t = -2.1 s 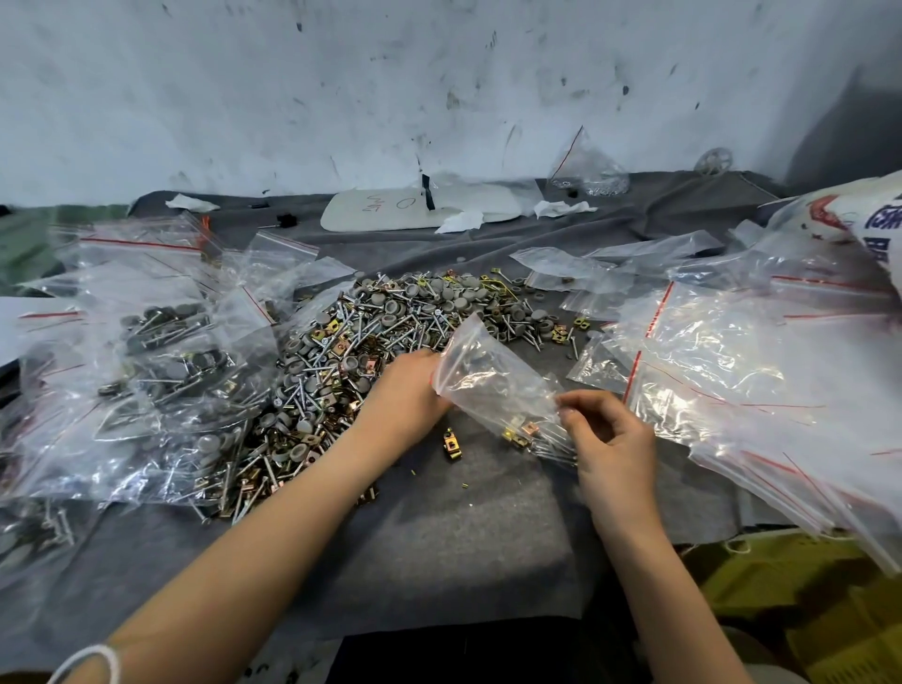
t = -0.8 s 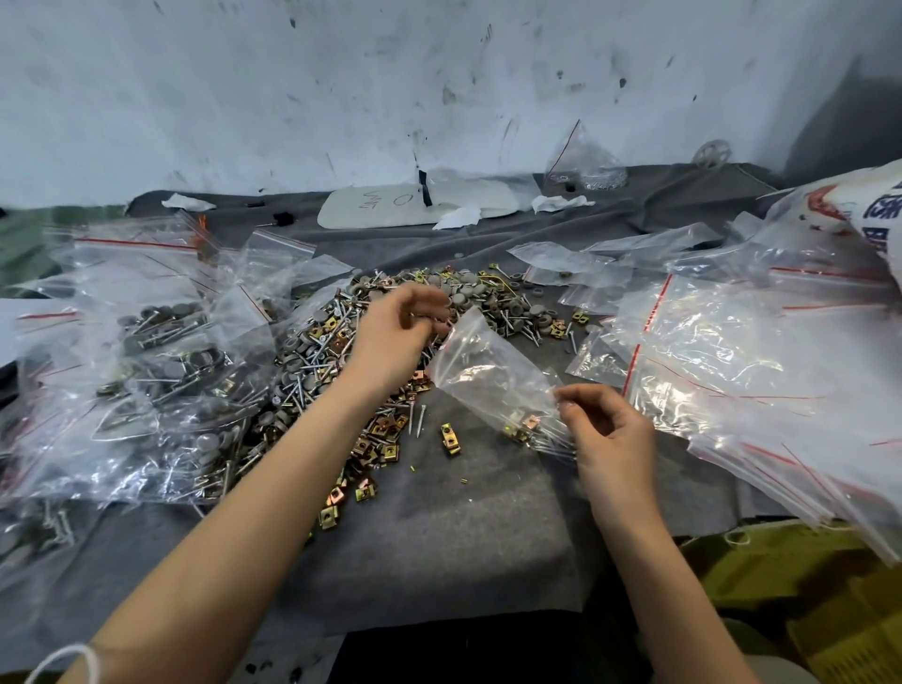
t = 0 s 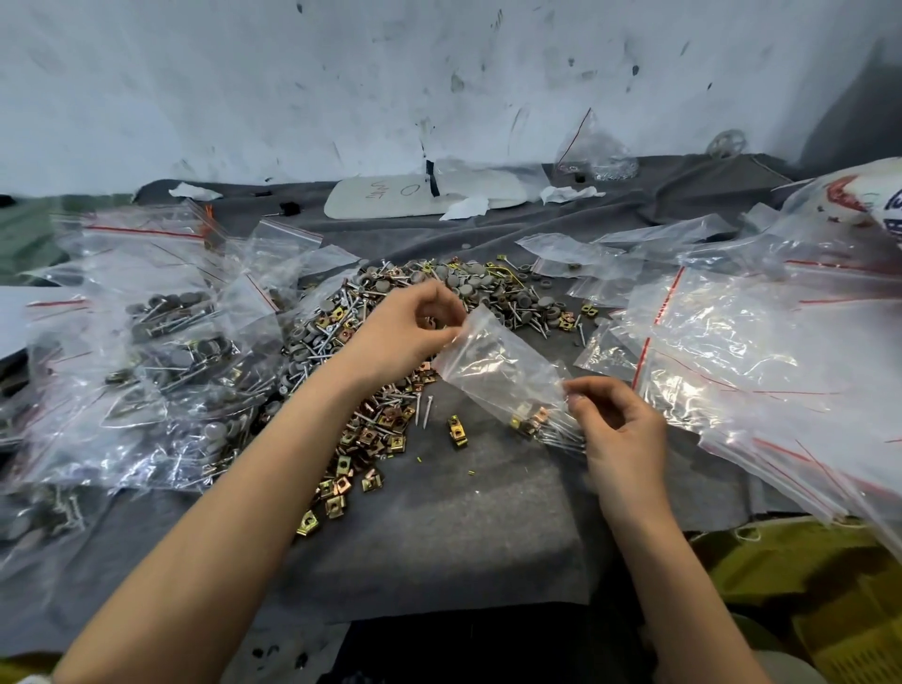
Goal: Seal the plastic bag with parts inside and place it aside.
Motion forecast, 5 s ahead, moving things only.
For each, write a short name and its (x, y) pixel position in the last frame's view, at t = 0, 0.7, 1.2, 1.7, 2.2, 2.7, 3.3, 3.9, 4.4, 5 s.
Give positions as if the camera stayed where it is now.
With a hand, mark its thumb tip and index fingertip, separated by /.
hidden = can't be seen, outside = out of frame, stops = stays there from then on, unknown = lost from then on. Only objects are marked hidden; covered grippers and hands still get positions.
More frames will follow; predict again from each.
clear zip bag with screws, clips and caps: (507, 379) (488, 302) (429, 309) (422, 368) (458, 341) (440, 309) (446, 314) (433, 267) (447, 285) (446, 291)
left hand: (466, 334)/(467, 318) (498, 224)/(497, 262) (383, 210)/(403, 237) (425, 290)/(432, 300) (470, 268)/(482, 269) (442, 246)/(448, 252) (454, 252)/(457, 259) (433, 218)/(454, 223) (454, 237)/(467, 241) (446, 236)/(459, 243)
right hand: (568, 394)/(562, 388) (561, 379)/(584, 355) (555, 387)/(552, 371) (543, 304)/(534, 297) (466, 236)/(467, 224) (545, 319)/(545, 313) (457, 221)/(460, 211) (557, 320)/(545, 313) (465, 219)/(455, 207) (557, 316)/(554, 307)

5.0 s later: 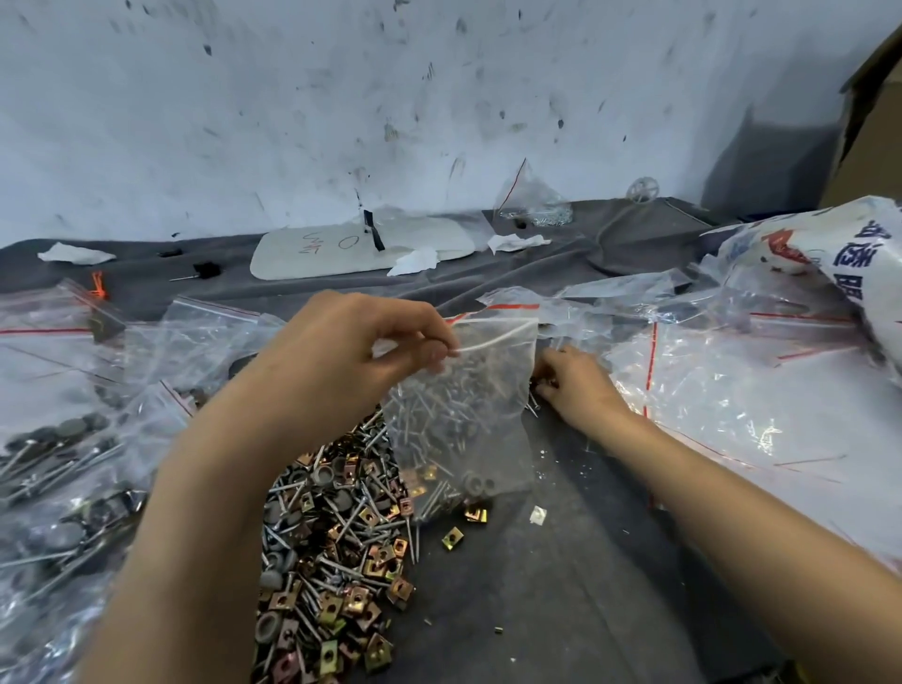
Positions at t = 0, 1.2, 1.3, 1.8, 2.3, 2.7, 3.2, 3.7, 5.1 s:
left hand: (453, 346)/(470, 353) (470, 359)/(483, 359) (466, 359)/(480, 358) (464, 356)/(478, 357) (468, 354)/(481, 355) (467, 355)/(478, 357) (467, 355)/(480, 359) (471, 354)/(479, 361) (430, 354)/(461, 267)
right hand: (542, 386)/(537, 375) (524, 271)/(515, 267) (530, 327)/(524, 323) (522, 372)/(517, 373) (505, 263)/(499, 258) (518, 329)/(510, 322) (514, 366)/(510, 365) (493, 282)/(487, 277) (511, 336)/(503, 339)

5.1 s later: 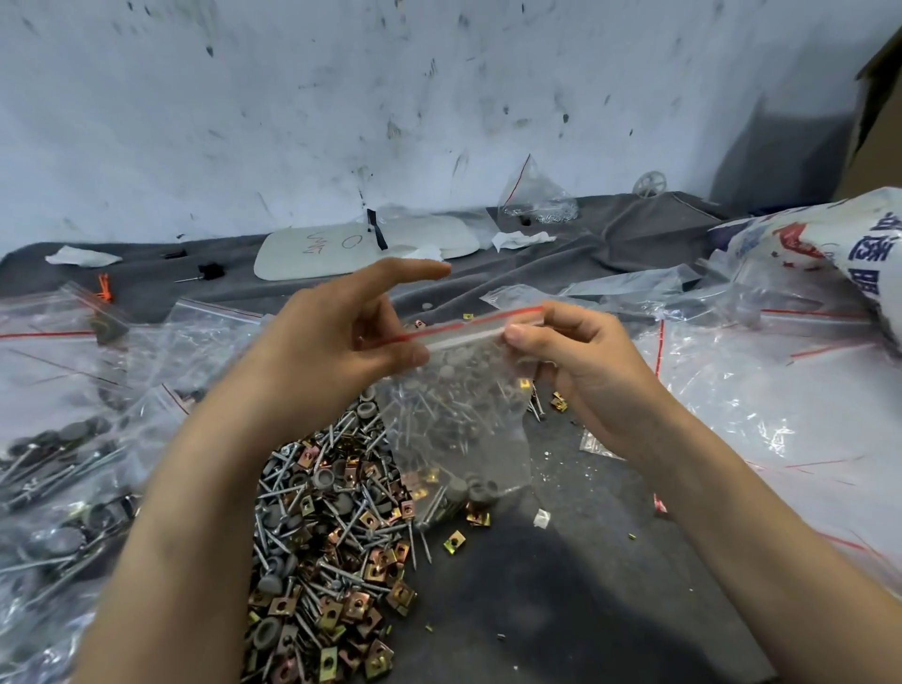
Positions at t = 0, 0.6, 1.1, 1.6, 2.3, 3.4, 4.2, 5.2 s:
clear zip bag with screws, clips and caps: (458, 416) (494, 420) (502, 435) (503, 437) (506, 438) (509, 443) stops
left hand: (429, 355)/(459, 267) (443, 366)/(435, 370) (474, 375)/(464, 383) (481, 377)/(464, 387) (503, 388)/(470, 407) (517, 397)/(494, 411) (538, 392)/(506, 412) (533, 391)/(506, 407)
right hand: (512, 337)/(503, 340) (523, 348)/(527, 340) (471, 375)/(469, 367) (471, 380)/(474, 373) (495, 386)/(501, 376) (517, 400)/(515, 388) (537, 404)/(544, 397) (547, 390)/(538, 384)

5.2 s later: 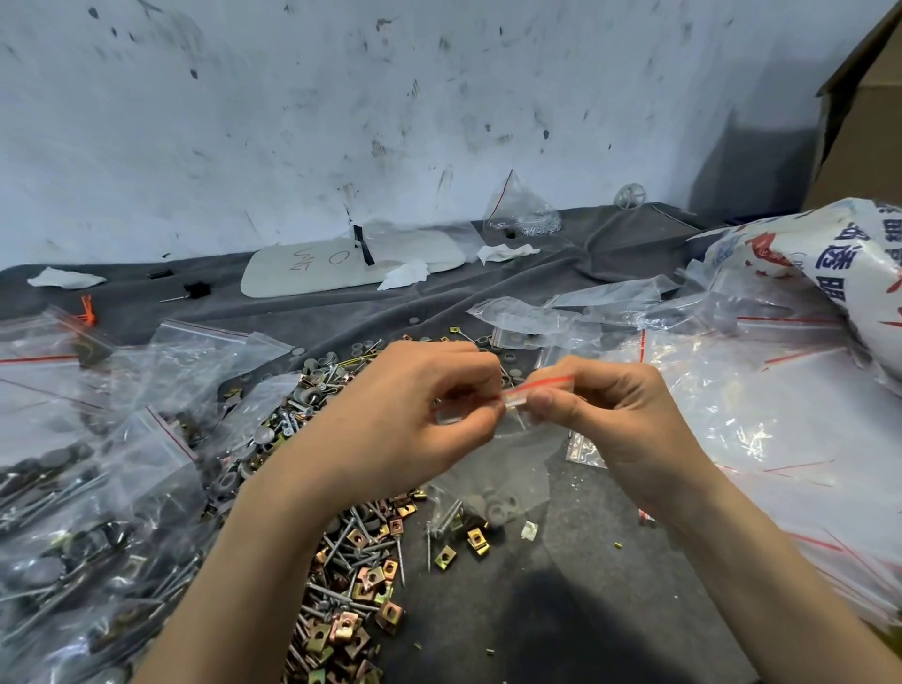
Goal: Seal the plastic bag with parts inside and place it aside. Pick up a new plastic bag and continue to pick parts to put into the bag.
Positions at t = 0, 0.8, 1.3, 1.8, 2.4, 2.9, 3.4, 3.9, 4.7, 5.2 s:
clear zip bag with screws, clips and caps: (493, 458) (498, 460) (441, 397) hidden hidden hidden hidden hidden hidden hidden
clear zip bag with red strip: hidden hidden hidden hidden hidden hidden (571, 427) (505, 459) (522, 474) (527, 556)
bunch of empty zip bags: hidden hidden hidden hidden (688, 409) (691, 407) (609, 353) (534, 524) (713, 397) (700, 419)
left hand: (511, 406)/(485, 422) (527, 406)/(493, 420) (370, 255)/(337, 337) outside (502, 455)/(519, 423) (489, 476)/(509, 450) (509, 441)/(477, 388) (472, 434)/(469, 398) (471, 442)/(506, 447) (517, 502)/(534, 491)
right hand: (525, 404)/(517, 398) (522, 409)/(506, 408) (586, 374)/(577, 366) (626, 434)/(620, 430) (613, 411)/(622, 379) (616, 401)/(608, 402) (681, 328)/(687, 332) (543, 461)/(534, 453) (733, 364)/(747, 339) (514, 501)/(519, 489)

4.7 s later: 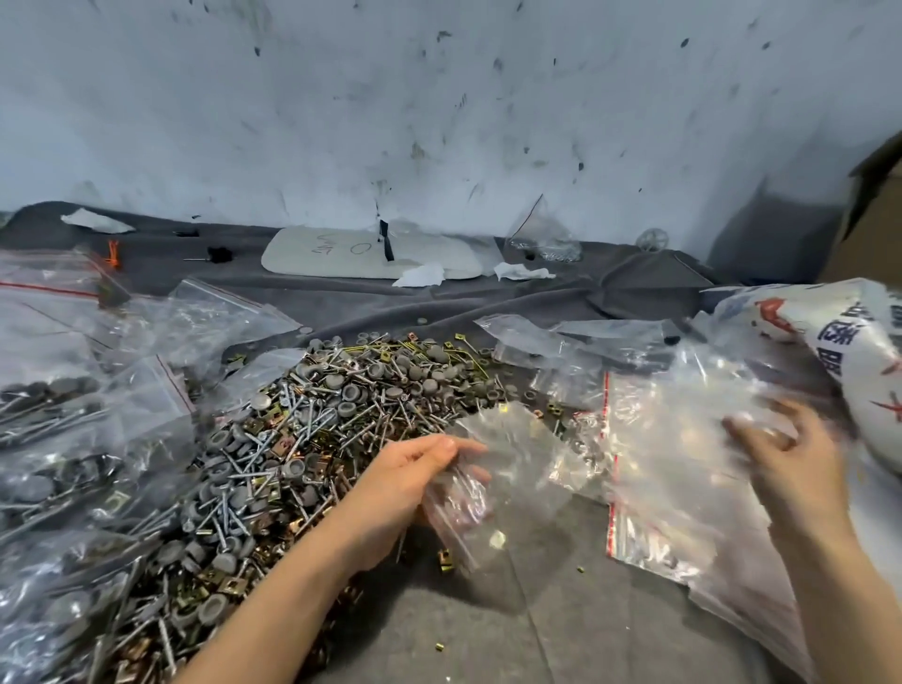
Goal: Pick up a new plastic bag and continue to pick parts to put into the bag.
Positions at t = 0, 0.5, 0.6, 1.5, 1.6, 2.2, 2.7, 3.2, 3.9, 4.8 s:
clear zip bag with red strip: (500, 482) (492, 563) (505, 537) (500, 515) (508, 515) (493, 472) (479, 523) (465, 557) (463, 529) (466, 509)
bunch of empty zip bags: (698, 444) (672, 458) stops
small gray plastic cap: hidden hidden hidden hidden hidden hidden hidden hidden (452, 421) (470, 524)
left hand: (457, 443)/(490, 454) (491, 509)/(509, 501) (487, 515)/(506, 506) (487, 497)/(473, 515) (479, 490)/(465, 502) (495, 473)/(479, 474) (424, 446)/(429, 466) (425, 459)/(420, 476) (419, 449)/(428, 457) (419, 437)/(425, 440)
right hand: (721, 416)/(739, 394) (489, 508)/(496, 497) (516, 502)/(516, 496) (517, 506)/(528, 532) (537, 502)/(545, 530) (508, 399)/(506, 425) (466, 406)/(470, 402) (464, 414)/(466, 405) (452, 422)/(453, 418) (467, 401)/(457, 394)

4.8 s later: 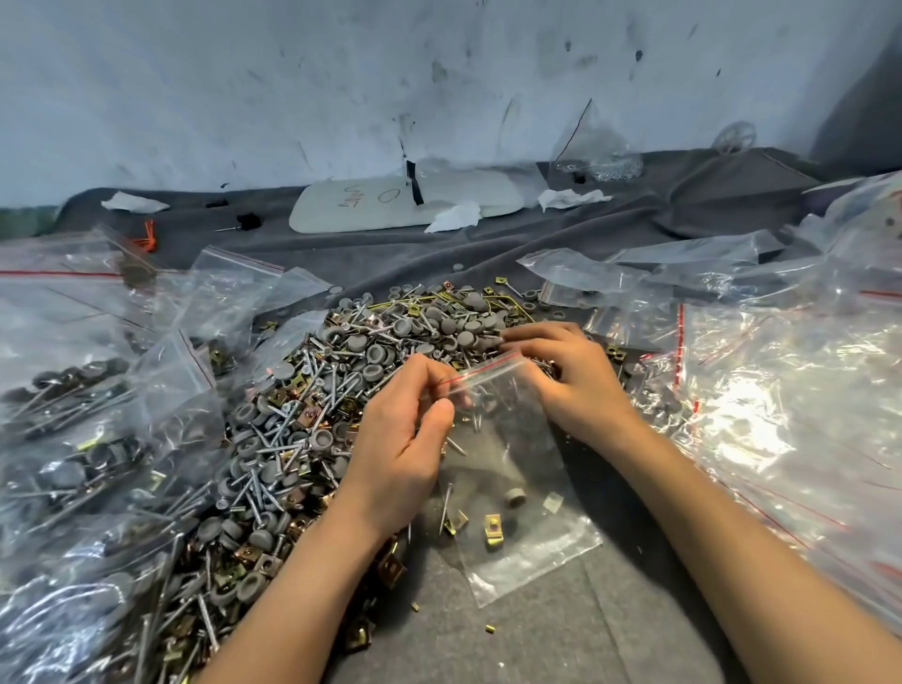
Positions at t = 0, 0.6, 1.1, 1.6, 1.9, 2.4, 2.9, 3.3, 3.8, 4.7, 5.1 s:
clear zip bag with red strip: (510, 479) (519, 475) (478, 509) (486, 507) (499, 502) (496, 499) (499, 503) (503, 503) (501, 504) (499, 503) (502, 497)
small gray plastic cap: (516, 496) (520, 482) (485, 535) (490, 535) (497, 530) (499, 530) (501, 534) (504, 528) (507, 533) (509, 540) (511, 532)
small gray plastic cap: hidden (508, 448) (480, 507) (488, 508) (517, 515) (521, 520) (524, 524) (526, 521) (527, 523) (529, 528) (528, 519)
small gray plastic cap: hidden hidden hidden (491, 319) (495, 379) (503, 509) (504, 512) (507, 507) (509, 511) (510, 516) (512, 507)
small gray plastic cap: hidden hidden hidden hidden hidden hidden (484, 330) (507, 449) (515, 493) (525, 499) hidden
small gray plastic cap: hidden hidden hidden hidden hidden hidden hidden hidden hidden (502, 346) (479, 330)
left hand: (450, 400)/(459, 403) (455, 404)/(458, 416) (438, 401)/(448, 415) (434, 402)/(443, 416) (442, 405)/(447, 419) (443, 401)/(446, 413) (447, 407)/(452, 418) (455, 407)/(459, 414) stops
right hand: (509, 353)/(497, 346) (519, 327)/(484, 311) (476, 369)/(462, 352) (519, 330)/(487, 321) (503, 355)/(475, 371) (510, 365)/(476, 344) (535, 332)/(486, 336) (548, 323)/(509, 341) (509, 344)/(471, 352) (506, 342)/(485, 358) (562, 288)/(489, 333)

